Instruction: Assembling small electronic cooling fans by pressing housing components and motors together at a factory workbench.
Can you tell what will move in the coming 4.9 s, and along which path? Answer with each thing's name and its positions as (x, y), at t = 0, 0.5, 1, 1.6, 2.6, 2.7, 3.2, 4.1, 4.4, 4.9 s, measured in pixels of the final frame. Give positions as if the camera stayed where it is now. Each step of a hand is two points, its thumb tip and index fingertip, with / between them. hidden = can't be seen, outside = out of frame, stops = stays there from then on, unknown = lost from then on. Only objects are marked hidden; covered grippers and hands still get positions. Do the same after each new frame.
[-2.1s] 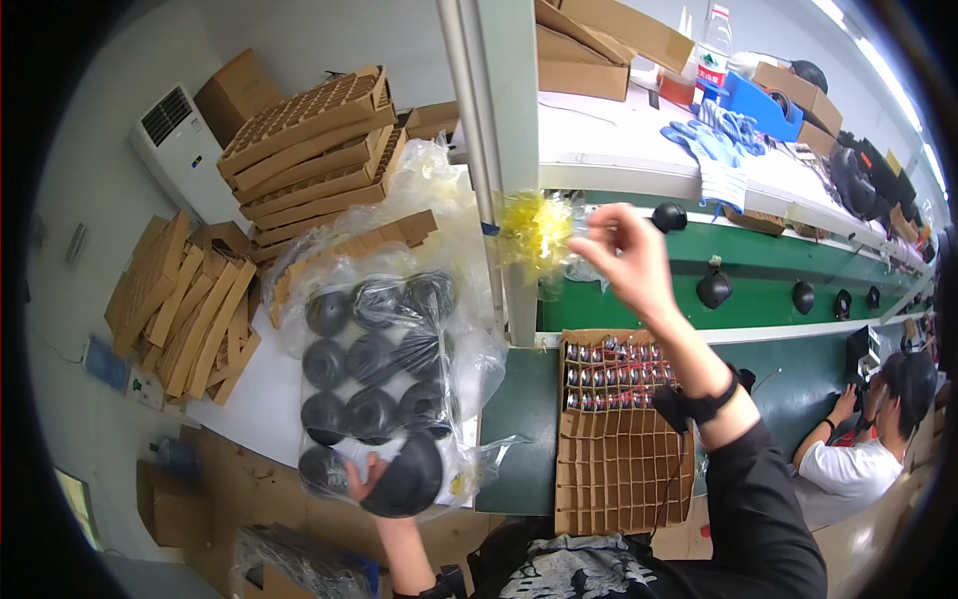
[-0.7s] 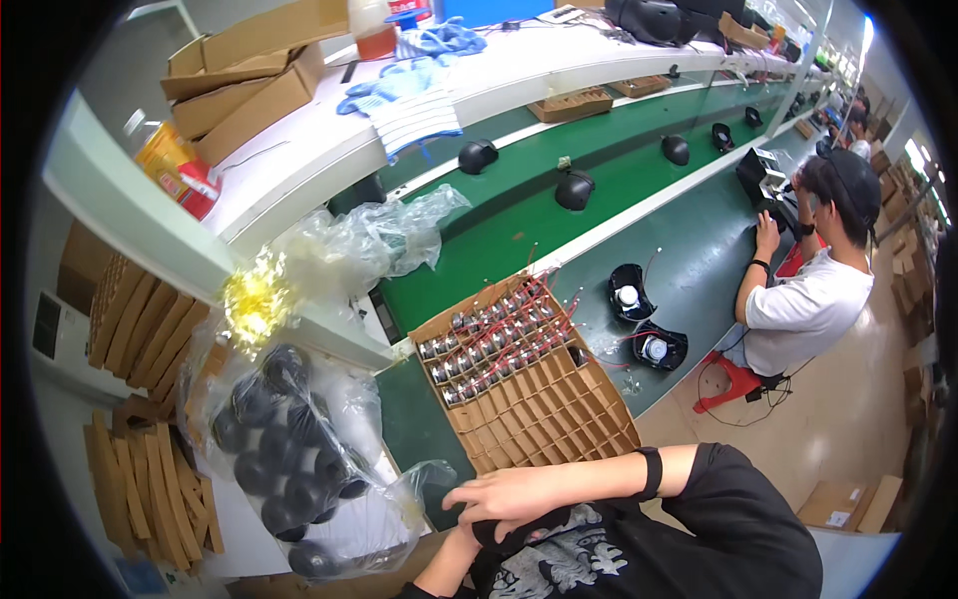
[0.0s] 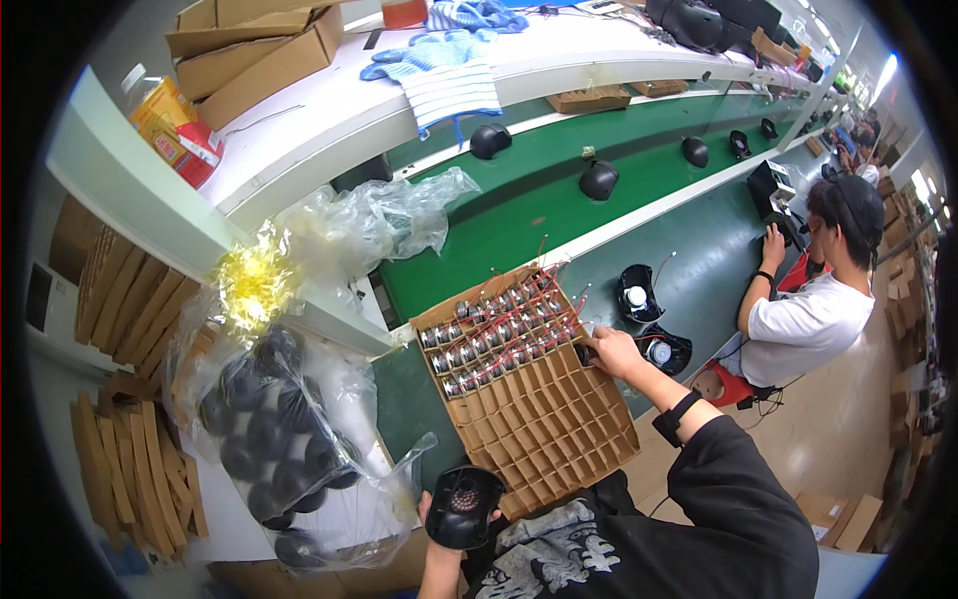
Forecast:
black housing with grille: (464, 506) (450, 521) (439, 515) (443, 497) (481, 484) (486, 482) (565, 440) (664, 275) stops
small wired speaker driver: (585, 353) (556, 396) (524, 417) (502, 450) (482, 483) (493, 482) (566, 445) (666, 275) stops
left hand: (417, 491)/(464, 473) (408, 510)/(454, 485) (406, 512)/(440, 477) (420, 482)/(463, 461) (442, 469)/(481, 454) (446, 464)/(482, 446) (517, 423)/(552, 423) (354, 511)/(340, 514) (371, 363)/(352, 352) (292, 459)/(282, 457)
right hand: (595, 360)/(588, 343) (570, 395)/(569, 385) (559, 366)/(549, 353) (530, 449)/(516, 416) (502, 505)/(487, 467) (496, 499)/(490, 460) (576, 408)/(565, 396) (706, 285)/(702, 288) (685, 304)/(691, 296) (650, 347)/(649, 338)

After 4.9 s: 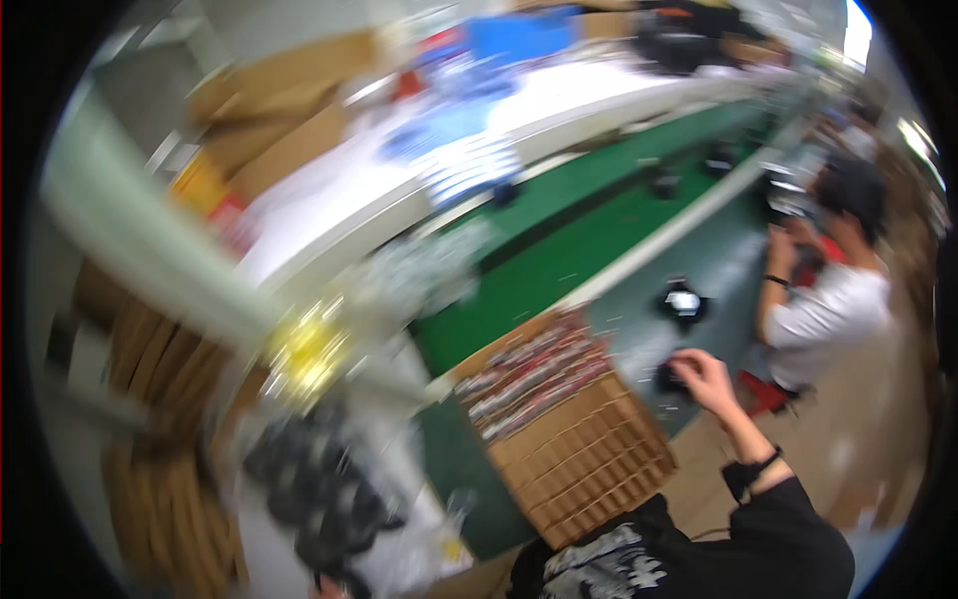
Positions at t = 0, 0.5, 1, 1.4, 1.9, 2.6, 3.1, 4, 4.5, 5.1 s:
black housing with grille: (344, 584) (456, 506) (502, 474) (506, 463) (479, 466) (438, 529) (570, 425) (593, 430) stops
black plastic dome cover: hidden (433, 566) hidden hidden hidden outside (514, 532) (476, 542) (395, 557) (547, 471)
clear yellowish protective film: hidden (466, 535) (509, 489) (543, 447) hidden hidden hidden hidden hidden hidden
left hand: (339, 504)/(329, 502) (415, 521)/(419, 488) (513, 494)/(482, 460) (526, 482)/(493, 445) (455, 460)/(442, 444) (407, 534)/(403, 506) (452, 484)/(477, 505) (418, 489)/(435, 508) (374, 508)/(390, 494) (459, 464)/(487, 446)
right hand: (678, 367)/(678, 358) (513, 545)/(495, 495) (549, 478)/(542, 462) (546, 452)/(547, 438) (503, 535)/(495, 529) (421, 506)/(356, 451) (592, 409)/(557, 404) (519, 499)/(514, 490) (326, 348)/(352, 339) (536, 498)/(504, 451)

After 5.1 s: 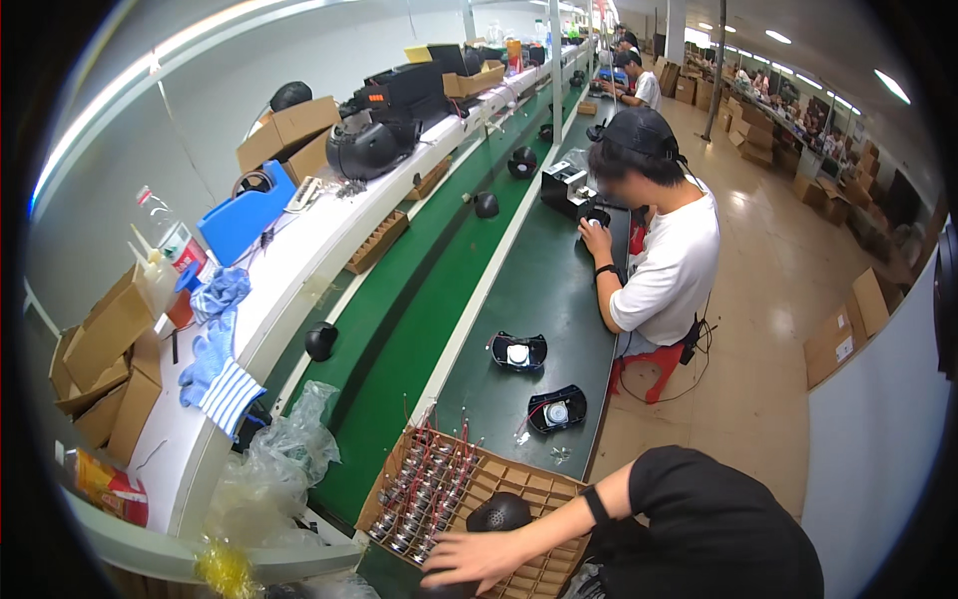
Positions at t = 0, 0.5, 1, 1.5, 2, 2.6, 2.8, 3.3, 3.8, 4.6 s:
black housing with grille: (498, 515) (498, 515) (493, 520) (502, 574) outside outside outside outside outside outside
black plastic dome cover: (446, 586) (405, 343) (395, 369) stops
small wired speaker driver: hidden (422, 553) (422, 553) (422, 553) (422, 553) (427, 549) (427, 547) (417, 558) (492, 539) (517, 568)
left hand: (412, 595)/(422, 572) (453, 597)/(459, 580) (456, 595)/(460, 581) outside/(472, 567) outside/(515, 589) outside outside outside outside outside
right hand: (482, 594)/(422, 577) (396, 339)/(424, 338) (533, 531)/(480, 507) (498, 534)/(485, 580) (477, 589)/outside (434, 549)/(425, 541) (434, 549)/(427, 540) (435, 553)/(424, 545) (508, 536)/(508, 530) (536, 570)/(509, 561)

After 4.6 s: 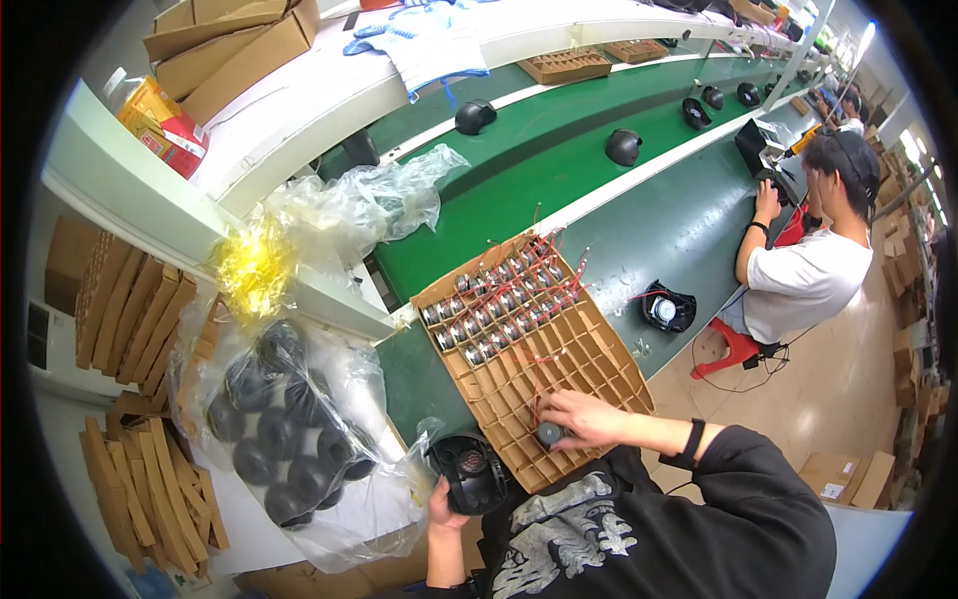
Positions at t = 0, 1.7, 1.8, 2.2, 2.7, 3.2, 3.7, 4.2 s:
black housing with grille: (469, 472) (490, 437) (494, 436) (518, 438) (525, 433) (548, 405) (621, 323) (663, 225)
small wired speaker driver: (549, 431) (512, 442) (514, 443) (516, 437) (523, 433) (540, 413) (610, 331) (663, 226)
left hand: (441, 480)/(463, 454) (471, 443)/(488, 417) (474, 443)/(489, 416) (493, 444)/(507, 413) (497, 440)/(510, 411) (501, 411)/(530, 400) (513, 379)/(533, 369) (366, 504)/(360, 503)
right hand: (559, 445)/(544, 419) (532, 463)/(513, 427) (532, 463)/(512, 429) (539, 451)/(530, 433) (545, 448)/(535, 431) (562, 382)/(564, 361) (620, 298)/(613, 298) (687, 229)/(683, 235)

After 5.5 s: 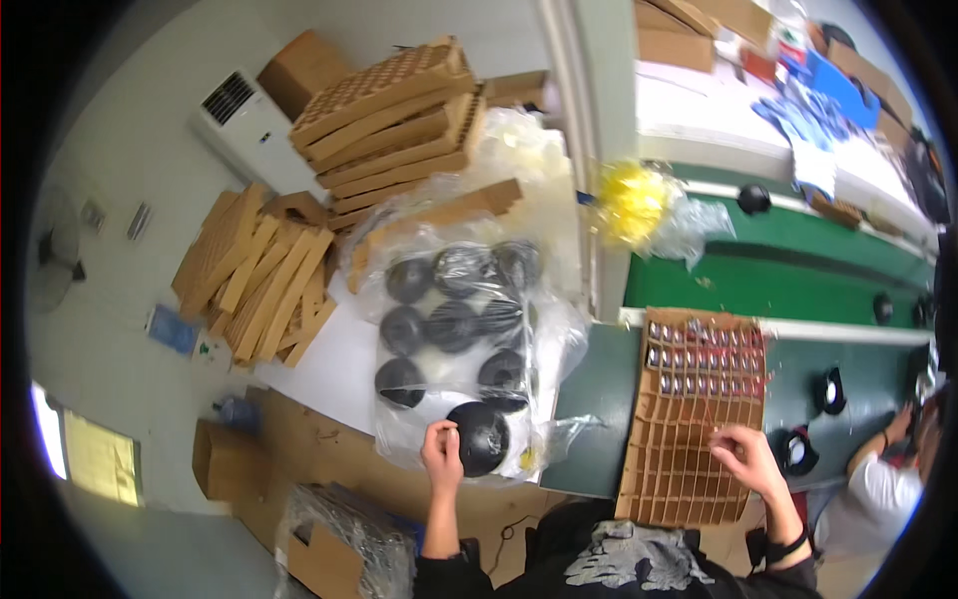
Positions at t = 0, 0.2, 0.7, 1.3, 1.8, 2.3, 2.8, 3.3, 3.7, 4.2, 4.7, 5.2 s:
black housing with grille: (477, 437) (573, 450) (651, 444) (658, 432) (645, 408) (541, 385) (563, 440) (706, 432) (776, 375) (717, 452) stops
black plastic dome cover: hidden hidden hidden hidden hidden hidden hidden (744, 450) (787, 440) (657, 434) (449, 457) (709, 425)
clear yellowish protective film: (485, 439) (576, 451) (654, 441) (677, 430) (662, 424) (710, 393) hidden hidden hidden hidden hidden hidden
left hand: (452, 428)/(451, 426) (526, 437)/(532, 433) (607, 419)/(615, 414) (612, 413)/(620, 409) (617, 424)/(599, 402) (549, 401)/(520, 386) (522, 470)/(510, 436) (567, 424)/(602, 431) (625, 438)/(637, 470) (569, 405)/(581, 428) (411, 447)/(428, 430) (592, 415)/(618, 406)
right hand: (715, 451)/(716, 438) (635, 488)/(639, 462) (669, 498)/(685, 477) (681, 470)/(690, 455) (664, 467)/(673, 456) (723, 409)/(724, 404) (644, 242)/(682, 229) (695, 464)/(701, 389) (799, 368)/(780, 359) (675, 449)/(685, 403) (651, 214)/(664, 212) (637, 482)/(649, 412)

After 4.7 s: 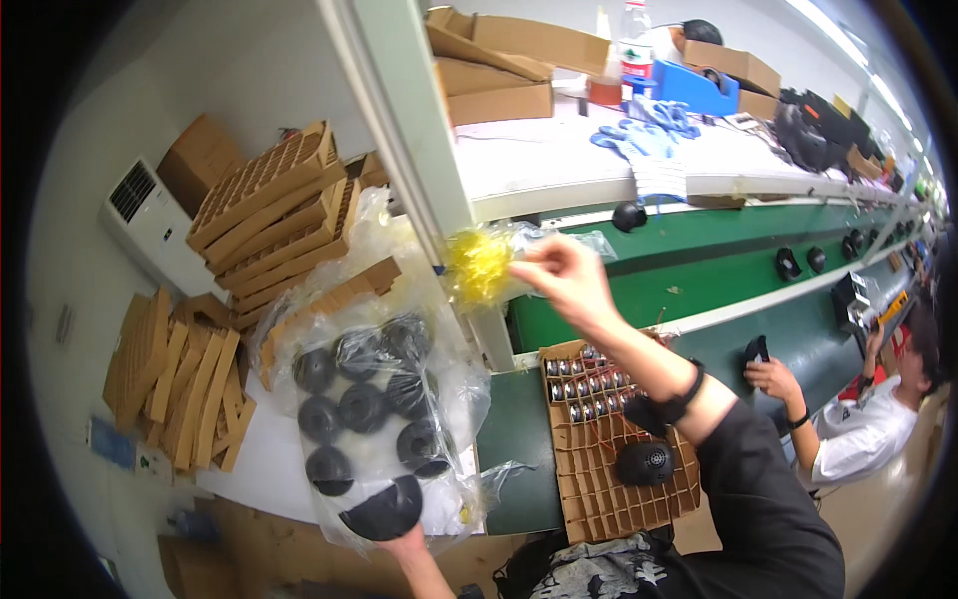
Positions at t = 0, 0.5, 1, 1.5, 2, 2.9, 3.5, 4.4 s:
black housing with grille: (645, 463) (645, 463) (645, 463) (645, 463) (624, 472) (546, 495) (532, 525) (530, 503)
black plastic dome cover: (383, 511) (605, 436) (703, 291) (709, 273) stops
small wired speaker driver: (575, 412) (575, 412) (575, 412) (575, 412) (575, 412) (575, 412) (608, 420) (664, 433)
left hand: (359, 515)/(369, 497) (517, 455)/(540, 441) (583, 454)/(595, 447) (564, 463)/(572, 457) (566, 460)/(577, 446) (538, 523)/(523, 459) (506, 509)/(543, 507) (502, 488)/(538, 481)
right hand: (515, 268)/(529, 262) (573, 502)/(561, 438) (683, 308)/(707, 299) (659, 410)/(655, 382) (653, 448)/(617, 454) (582, 457)/(542, 481) (563, 433)/(564, 430) (663, 441)/(665, 423)

